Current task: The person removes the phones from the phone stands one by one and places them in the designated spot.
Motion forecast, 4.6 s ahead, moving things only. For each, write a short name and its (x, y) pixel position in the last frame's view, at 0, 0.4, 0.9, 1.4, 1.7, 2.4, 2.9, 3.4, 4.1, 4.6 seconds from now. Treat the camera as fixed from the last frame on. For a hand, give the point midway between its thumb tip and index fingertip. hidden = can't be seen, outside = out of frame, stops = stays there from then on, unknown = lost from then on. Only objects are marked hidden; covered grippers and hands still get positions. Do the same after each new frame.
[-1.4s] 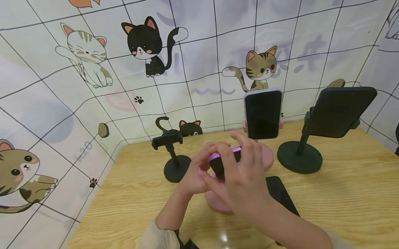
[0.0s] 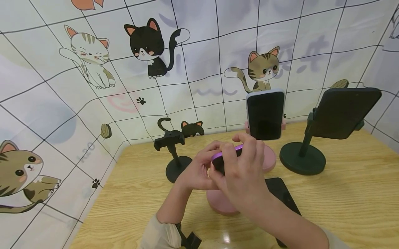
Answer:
purple-edged phone: (228, 165) (229, 165) (230, 167) (233, 170) (234, 173) (237, 177) (248, 183) (271, 186) (314, 195) (332, 207)
pink phone stand: (221, 194) (222, 194) (222, 195) (223, 196) (223, 196) (223, 199) (226, 183) (232, 183) (226, 174) (220, 158)
left hand: (232, 172) (233, 173) (234, 173) (233, 175) (233, 173) (238, 170) (238, 159) (240, 159) (231, 147) (225, 133)
right hand: (221, 156) (223, 159) (224, 163) (223, 165) (223, 165) (224, 170) (235, 179) (259, 182) (301, 174) (313, 180)

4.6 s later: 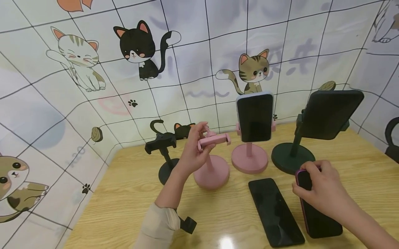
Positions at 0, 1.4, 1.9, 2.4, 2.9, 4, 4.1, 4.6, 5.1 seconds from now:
purple-edged phone: (319, 205) (308, 205) (306, 206) (304, 205) (304, 205) (303, 206) (303, 206) (307, 208) (307, 208)
pink phone stand: (210, 159) (204, 154) stops
left hand: (215, 135) (208, 130) (208, 129) (208, 129) (208, 129) (207, 128) (206, 128) (201, 136) (228, 152)
right hand: (301, 180) (289, 182) (285, 183) (284, 182) (283, 183) (283, 184) (284, 184) (284, 184) (278, 159)

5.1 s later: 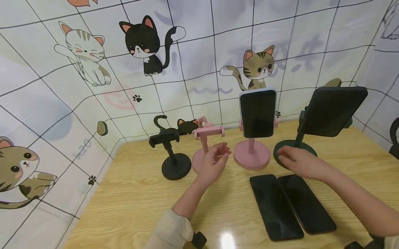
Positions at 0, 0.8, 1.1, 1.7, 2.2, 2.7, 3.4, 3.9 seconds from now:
phone in light blue case: (258, 113) (258, 115) (260, 116) (260, 116) (258, 116) (248, 130) (235, 149) (237, 159)
pink phone stand: (251, 145) (253, 146) (252, 146) (252, 147) (249, 150) (239, 168) (230, 186) (231, 191)
left hand: (230, 149) (248, 123) (250, 125) (250, 125) (248, 128) (238, 144) (226, 164) (228, 173)
right hand: (280, 156) (274, 125) (276, 127) (277, 127) (276, 129) (264, 142) (252, 159) (252, 167)

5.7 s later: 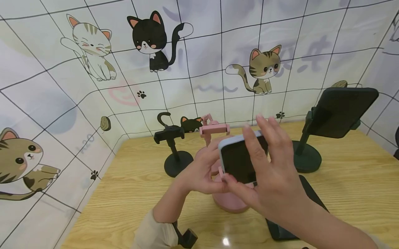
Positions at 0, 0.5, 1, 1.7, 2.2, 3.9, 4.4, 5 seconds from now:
phone in light blue case: (243, 158) hidden hidden (238, 156) hidden hidden hidden (313, 187)
pink phone stand: (231, 194) (227, 194) (226, 193) (226, 193) (227, 192) (230, 183) (234, 182) (238, 176)
left hand: (240, 167) (241, 169) (242, 167) (241, 167) (243, 170) (243, 162) (245, 159) (249, 152)

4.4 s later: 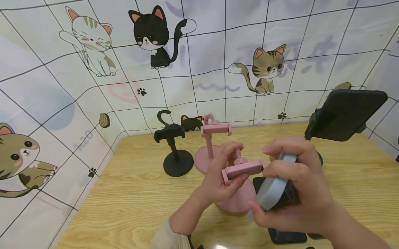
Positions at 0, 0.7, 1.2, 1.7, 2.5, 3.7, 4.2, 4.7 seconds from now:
phone in light blue case: hidden (318, 191) (353, 203) (361, 210) (354, 209) (350, 210) stops
pink phone stand: (236, 185) (240, 178) (250, 165) (259, 151) (259, 146) stops
left hand: (248, 161) (252, 154) (261, 139) (270, 125) (270, 123) (271, 120) stops

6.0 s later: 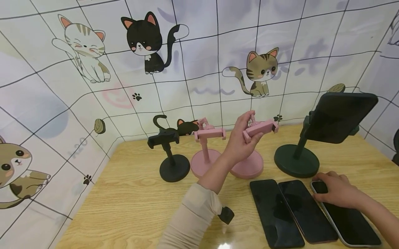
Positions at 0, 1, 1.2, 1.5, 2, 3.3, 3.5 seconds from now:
dark green phone stand: (300, 146) (300, 146) (300, 146) (300, 146) (307, 147) stops
left hand: (262, 123) (255, 131) (259, 144) (281, 150) (307, 124) (316, 127) (315, 127)
right hand: (316, 188) (324, 187) (325, 186) (335, 172) (350, 132) (346, 131) (345, 130)

